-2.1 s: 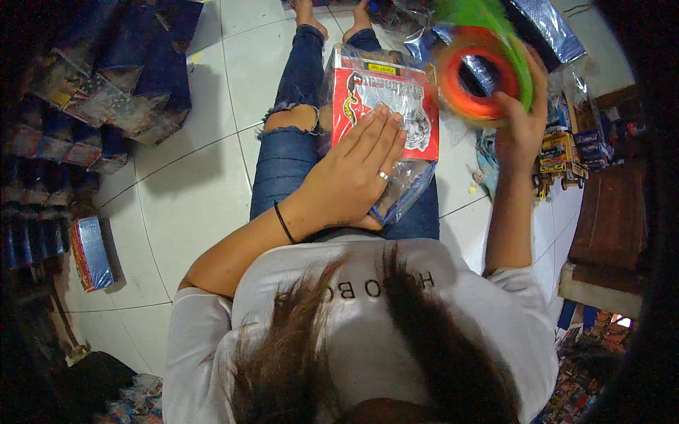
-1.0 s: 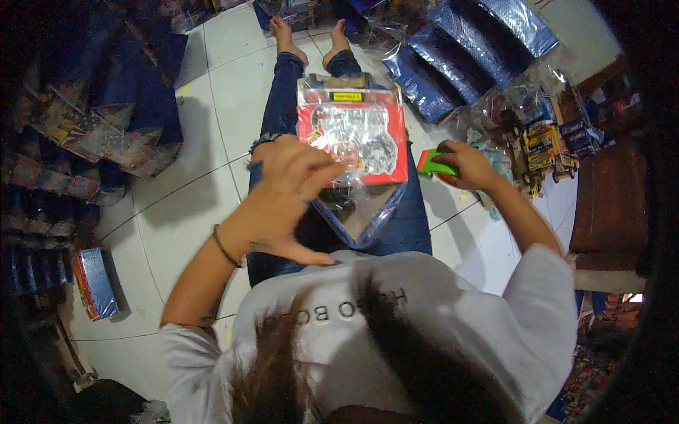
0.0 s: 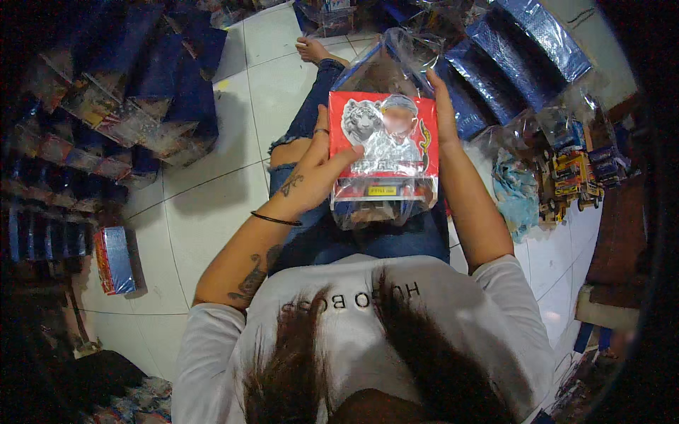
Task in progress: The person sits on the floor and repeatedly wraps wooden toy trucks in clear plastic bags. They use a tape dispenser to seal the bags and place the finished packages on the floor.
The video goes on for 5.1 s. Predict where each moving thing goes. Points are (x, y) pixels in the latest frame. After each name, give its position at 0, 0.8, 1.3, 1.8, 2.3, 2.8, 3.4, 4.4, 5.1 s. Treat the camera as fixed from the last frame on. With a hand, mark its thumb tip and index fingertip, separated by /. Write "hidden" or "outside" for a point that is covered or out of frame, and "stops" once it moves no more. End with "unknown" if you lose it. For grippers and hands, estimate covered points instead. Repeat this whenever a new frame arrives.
green and orange tape dispenser: hidden hidden (451, 185) (294, 137) (288, 123) (283, 134) (541, 88) (394, 105) (405, 93)
red and blue toy truck in plastic bag: (384, 138) (379, 148) (381, 145) (382, 154) (387, 153) (392, 152) (377, 139) (361, 175) (375, 144)
left hand: (352, 151)/(318, 109) (365, 198)/(393, 99) (383, 209)/(403, 141) (384, 196)/(403, 145) (391, 186)/(406, 139) (388, 193)/(404, 142) (378, 196)/(396, 138) (347, 81)/(335, 66) (370, 85)/(383, 57)
right hand: (433, 72)/(396, 81) (367, 209)/(378, 137) (450, 196)/(459, 174) (390, 78)/(367, 30) (467, 125)/(443, 87) (349, 122)/(305, 98) (581, 79)/(551, 46) (435, 86)/(397, 80) (460, 94)/(427, 73)

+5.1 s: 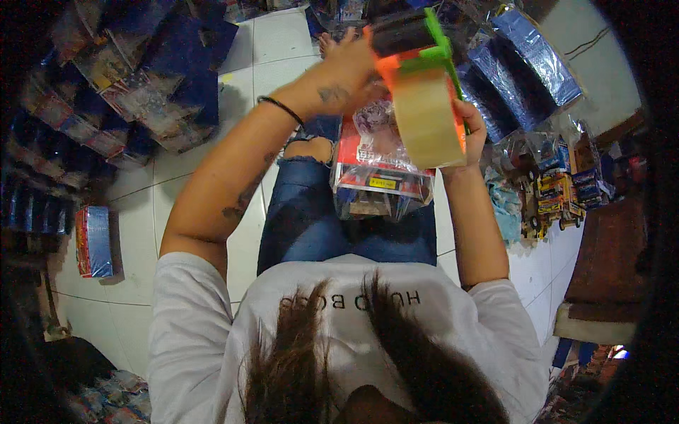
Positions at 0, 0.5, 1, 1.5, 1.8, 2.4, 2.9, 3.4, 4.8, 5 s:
green and orange tape dispenser: (422, 95) (343, 100) (331, 97) (460, 162) (458, 201) (459, 215) stops
red and blue toy truck in plastic bag: (382, 143) (392, 154) (390, 159) (381, 148) (386, 139) (366, 147) (369, 145) (324, 165) (310, 159) (308, 156)
left hand: (384, 88)/(398, 65) (387, 197)/(418, 144) (393, 188)/(415, 146) (373, 202)/(401, 165) (409, 235)/(438, 187) (315, 82)/(326, 86) (361, 163)/(335, 111) (373, 251)/(384, 227) (298, 102)/(303, 109) (304, 100)/(302, 103)
right hand: (463, 105)/(436, 84) (404, 91)/(387, 55) (412, 106)/(366, 85) (480, 195)/(461, 175) (460, 208)/(459, 193) (434, 93)/(398, 89) (418, 90)/(384, 95) (322, 98)/(311, 105) (322, 102)/(311, 82) (330, 113)/(317, 96)

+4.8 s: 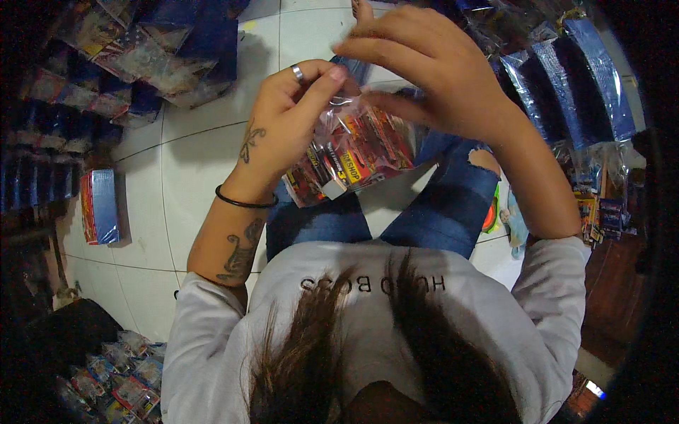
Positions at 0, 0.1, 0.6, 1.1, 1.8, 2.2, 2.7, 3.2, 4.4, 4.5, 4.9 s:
red and blue toy truck in plastic bag: (350, 148) (348, 144) (348, 143) (348, 144) (347, 144) (351, 143) (348, 148) (348, 149) (346, 152) (352, 150) (369, 141)
left hand: (344, 74)/(348, 81) (352, 73)/(348, 74) (351, 71)/(361, 84) (355, 83)/(346, 69) (358, 85)/(360, 91) (345, 108)/(337, 96) (309, 128)/(300, 116) (355, 104)/(352, 104) (353, 104)/(356, 113) (351, 109)/(350, 110) (352, 122)/(347, 112)
right hand: (377, 78)/(366, 50) (384, 93)/(369, 68) (372, 82)/(366, 63) (377, 83)/(385, 77) (384, 91)/(379, 78) (399, 98)/(392, 83) (380, 109)/(372, 98) (382, 108)/(371, 94) (388, 112)/(385, 102) (389, 111)/(386, 103) (407, 102)/(408, 86)

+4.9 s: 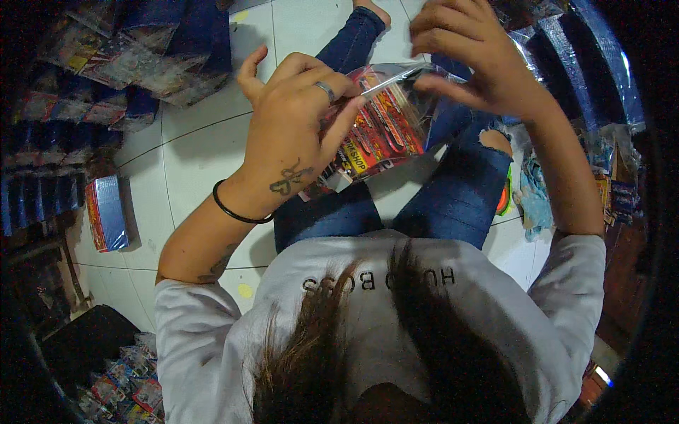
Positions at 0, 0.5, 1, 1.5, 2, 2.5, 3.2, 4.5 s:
red and blue toy truck in plastic bag: (373, 127) (363, 135) (358, 141) (376, 130) (366, 140) (353, 143) (357, 133) (373, 128)
left hand: (354, 108)/(348, 97) (346, 120)/(332, 107) (356, 102)/(352, 102) (355, 119)/(347, 111) (340, 126)/(329, 114) (352, 103)/(349, 100) (323, 145)/(313, 135) (351, 126)/(348, 118)
right hand: (413, 83)/(412, 65) (389, 103)/(385, 91) (394, 106)/(381, 90) (414, 85)/(407, 63) (388, 114)/(378, 98) (391, 111)/(374, 97) (393, 111)/(381, 95) (420, 87)/(411, 72)

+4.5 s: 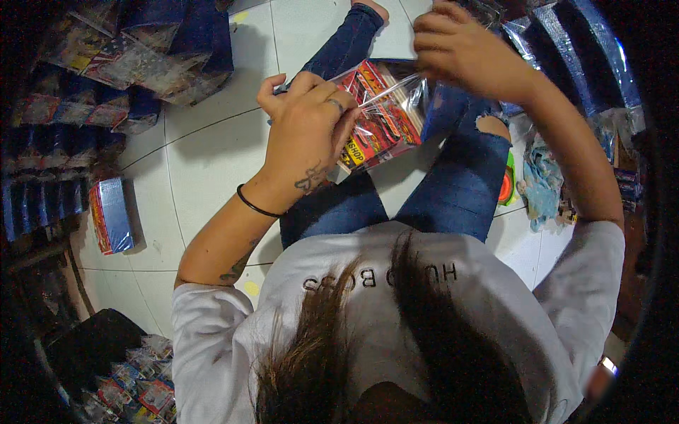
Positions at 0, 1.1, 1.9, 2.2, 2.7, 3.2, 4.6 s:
green and orange tape dispenser: (507, 182) (507, 182) (536, 153) (353, 94) (333, 58) (433, 269) (498, 198)
red and blue toy truck in plastic bag: (377, 117) (371, 137) (364, 164) (350, 185) (337, 171) (350, 181) (388, 108)
left hand: (356, 115)/(352, 107) (344, 136)/(339, 113) (372, 188)/(368, 144) (371, 191)/(371, 148) (368, 190)/(369, 152) (365, 180)/(366, 144) (291, 117)/(273, 63)
right hand: (422, 75)/(412, 60) (353, 160)/(346, 131) (541, 160)/(537, 155) (406, 48)/(403, 18) (337, 44)/(330, 28) (452, 268)/(453, 228) (444, 91)/(424, 63)

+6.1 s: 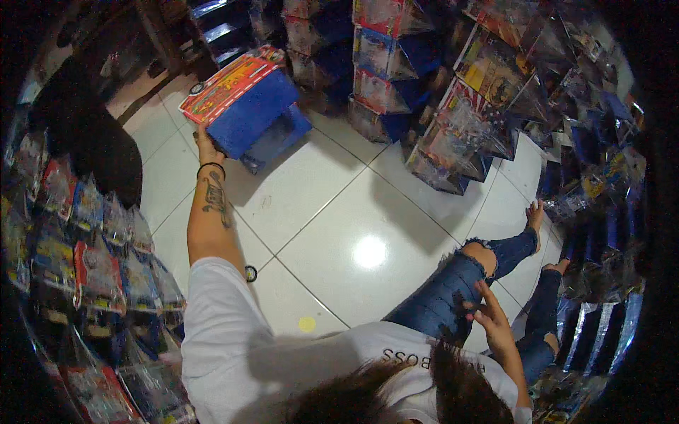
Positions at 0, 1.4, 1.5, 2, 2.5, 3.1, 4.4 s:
yellow Batman toy truck in plastic bag: hidden (623, 301) (627, 301) (607, 342) (541, 303) (532, 338) (552, 280)
left hand: (204, 119)/(215, 117) (615, 305)/(609, 294) (628, 302)/(621, 298) (575, 340)/(571, 345) (497, 309)/(497, 263) (519, 241)/(523, 227) (554, 211)/(548, 224)

